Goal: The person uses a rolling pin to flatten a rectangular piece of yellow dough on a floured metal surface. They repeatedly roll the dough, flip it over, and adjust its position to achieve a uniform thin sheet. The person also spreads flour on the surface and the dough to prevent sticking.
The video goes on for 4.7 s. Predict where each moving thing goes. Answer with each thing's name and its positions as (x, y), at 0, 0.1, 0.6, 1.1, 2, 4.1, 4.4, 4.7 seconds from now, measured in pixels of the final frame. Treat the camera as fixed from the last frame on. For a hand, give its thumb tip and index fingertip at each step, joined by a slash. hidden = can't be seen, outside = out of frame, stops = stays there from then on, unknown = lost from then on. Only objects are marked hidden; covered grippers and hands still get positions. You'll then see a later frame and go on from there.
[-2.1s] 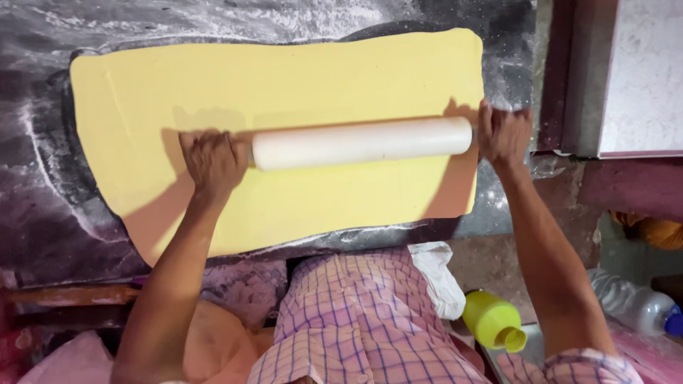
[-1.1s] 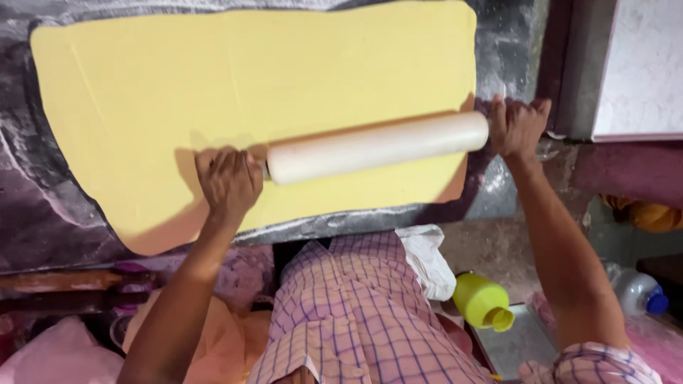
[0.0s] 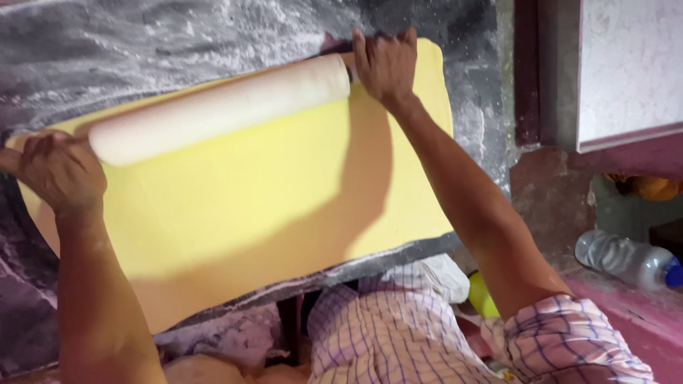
white rolling pin: (220, 110) (218, 91) (261, 166) (310, 284) (274, 61) (346, 78) (375, 152) (395, 238)
left hand: (63, 149)/(78, 158) (62, 136)/(76, 146) (106, 204)/(109, 207) (181, 314)/(182, 310) (122, 99)/(126, 109) (198, 118)/(192, 133) (244, 185)/(238, 193) (277, 252)/(273, 252)
right hand: (356, 32)/(372, 65) (352, 14)/(364, 36) (380, 79)/(396, 97) (420, 219)/(424, 225) (410, 3)/(417, 15) (485, 5)/(482, 13) (500, 84)/(503, 110) (505, 191)/(508, 203)

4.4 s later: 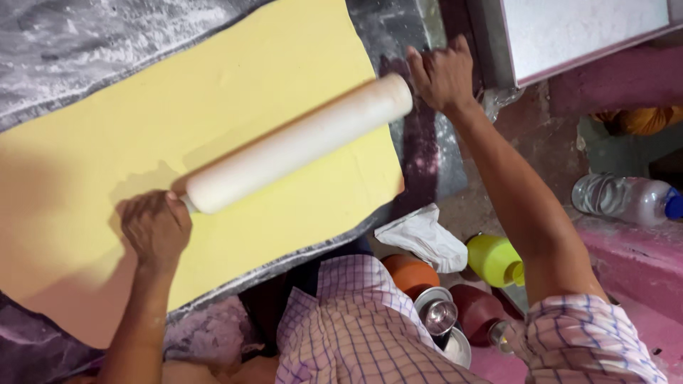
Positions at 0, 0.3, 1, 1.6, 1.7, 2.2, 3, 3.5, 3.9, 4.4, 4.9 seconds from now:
white rolling pin: (299, 143) (340, 231) (324, 254) (264, 270) (276, 291) (215, 272) (226, 317) (185, 308) (163, 309) (40, 204) (5, 138)
left hand: (171, 197)/(170, 206) (219, 259)/(218, 259) (200, 287)/(199, 290) (146, 300)/(150, 299) (160, 318)/(166, 318) (98, 307)/(102, 307) (109, 350)/(114, 349) (63, 347)/(70, 343) (31, 339)/(41, 344) outside outside
right hand: (412, 52)/(425, 79) (443, 160)/(452, 172) (425, 172)/(439, 180) (366, 191)/(382, 198) (374, 210)/(390, 216) (317, 186)/(335, 192) (323, 230)/(344, 237) (284, 217)/(306, 223) (274, 225)/(298, 233) (186, 117)/(217, 137) (183, 52)/(222, 80)

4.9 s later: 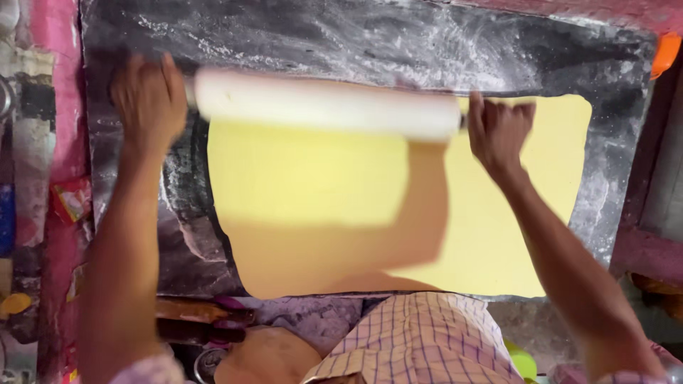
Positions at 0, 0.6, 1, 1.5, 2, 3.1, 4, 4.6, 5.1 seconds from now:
white rolling pin: (329, 106) (386, 198) (399, 58) (449, 19) stops
yellow dough sheet: (395, 197) (395, 197) (395, 197) (395, 197) (396, 191) (513, 175) (545, 183) stops
left hand: (162, 68)/(167, 85) (249, 171)/(250, 185) (253, 35)/(249, 41) (216, 159)/(190, 154) (229, 189)/(222, 183) (560, 98)/(558, 84) (340, 154)/(315, 126) (237, 196)/(195, 184) (228, 206)/(191, 188)
right hand: (474, 96)/(480, 127) (508, 179)/(504, 199) (522, 41)/(522, 67) (494, 95)/(531, 65) (264, 303)/(259, 294) (591, 247)/(591, 234) (382, 243)/(380, 202) (335, 159)/(316, 111) (255, 90)/(251, 51)

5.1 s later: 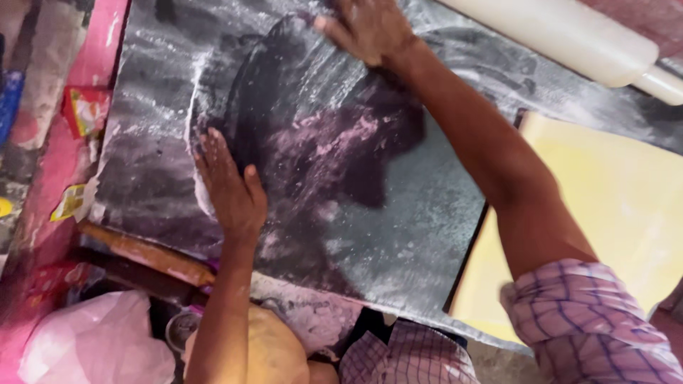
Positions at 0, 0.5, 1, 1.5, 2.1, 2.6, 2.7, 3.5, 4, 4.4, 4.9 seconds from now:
yellow dough sheet: (582, 224) (582, 224) (582, 224) (591, 224) (614, 238) (607, 251) (598, 252) (438, 183) (403, 169) (459, 198) (476, 204)
left hand: (251, 168)/(215, 138) (112, 145)/(113, 142) (432, 146)/(413, 87) outside outside outside/(679, 227) (677, 252)/(676, 227) (303, 103)/(312, 84) (386, 117)/(381, 75) (647, 223)/(620, 211) (637, 219)/(647, 198)
right hand: (311, 50)/(316, 9) (311, 144)/(320, 102) (502, 226)/(526, 205) (641, 304)/(667, 311) (670, 313)/(680, 312) (648, 323)/(654, 303) (642, 321)/(647, 301) (565, 296)/(597, 301) (559, 307)/(566, 324) (602, 317)/(601, 305) (582, 319)/(585, 295)

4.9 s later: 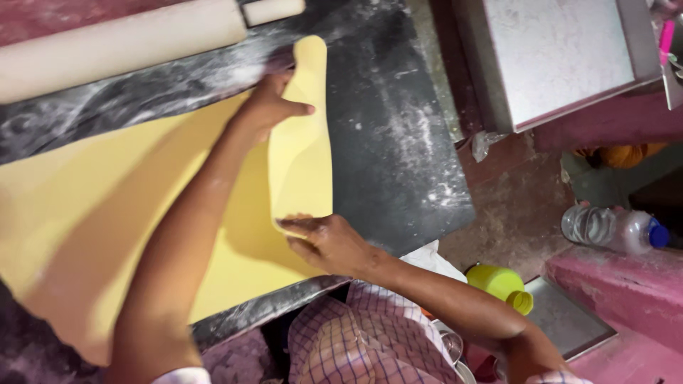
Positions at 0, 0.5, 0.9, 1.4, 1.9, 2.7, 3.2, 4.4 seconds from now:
yellow dough sheet: (171, 213) (118, 236) (105, 244) (105, 244) (105, 244) (105, 244) (85, 249) (156, 232)
left hand: (314, 112)/(314, 86) (19, 246)/(2, 222) (12, 294)/outside (122, 344)/(97, 341) outside outside outside (249, 88)/(222, 82)
right hand: (291, 243)/(277, 223) (226, 244)/(221, 248) (250, 105)/(256, 50) (254, 186)/(202, 164) (262, 214)/(255, 172) outside outside (356, 245)/(359, 225)

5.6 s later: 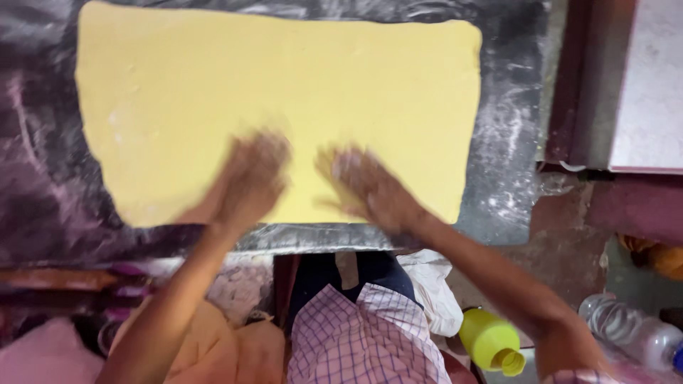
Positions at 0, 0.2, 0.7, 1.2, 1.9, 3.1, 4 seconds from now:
left hand: (288, 184)/(284, 148) (245, 163)/(233, 127) (115, 245)/(78, 215) outside outside outside outside
right hand: (340, 211)/(332, 162) (309, 136)/(315, 90) (245, 212)/(225, 172) (250, 227)/(234, 202) outside (452, 132)/(443, 118) outside

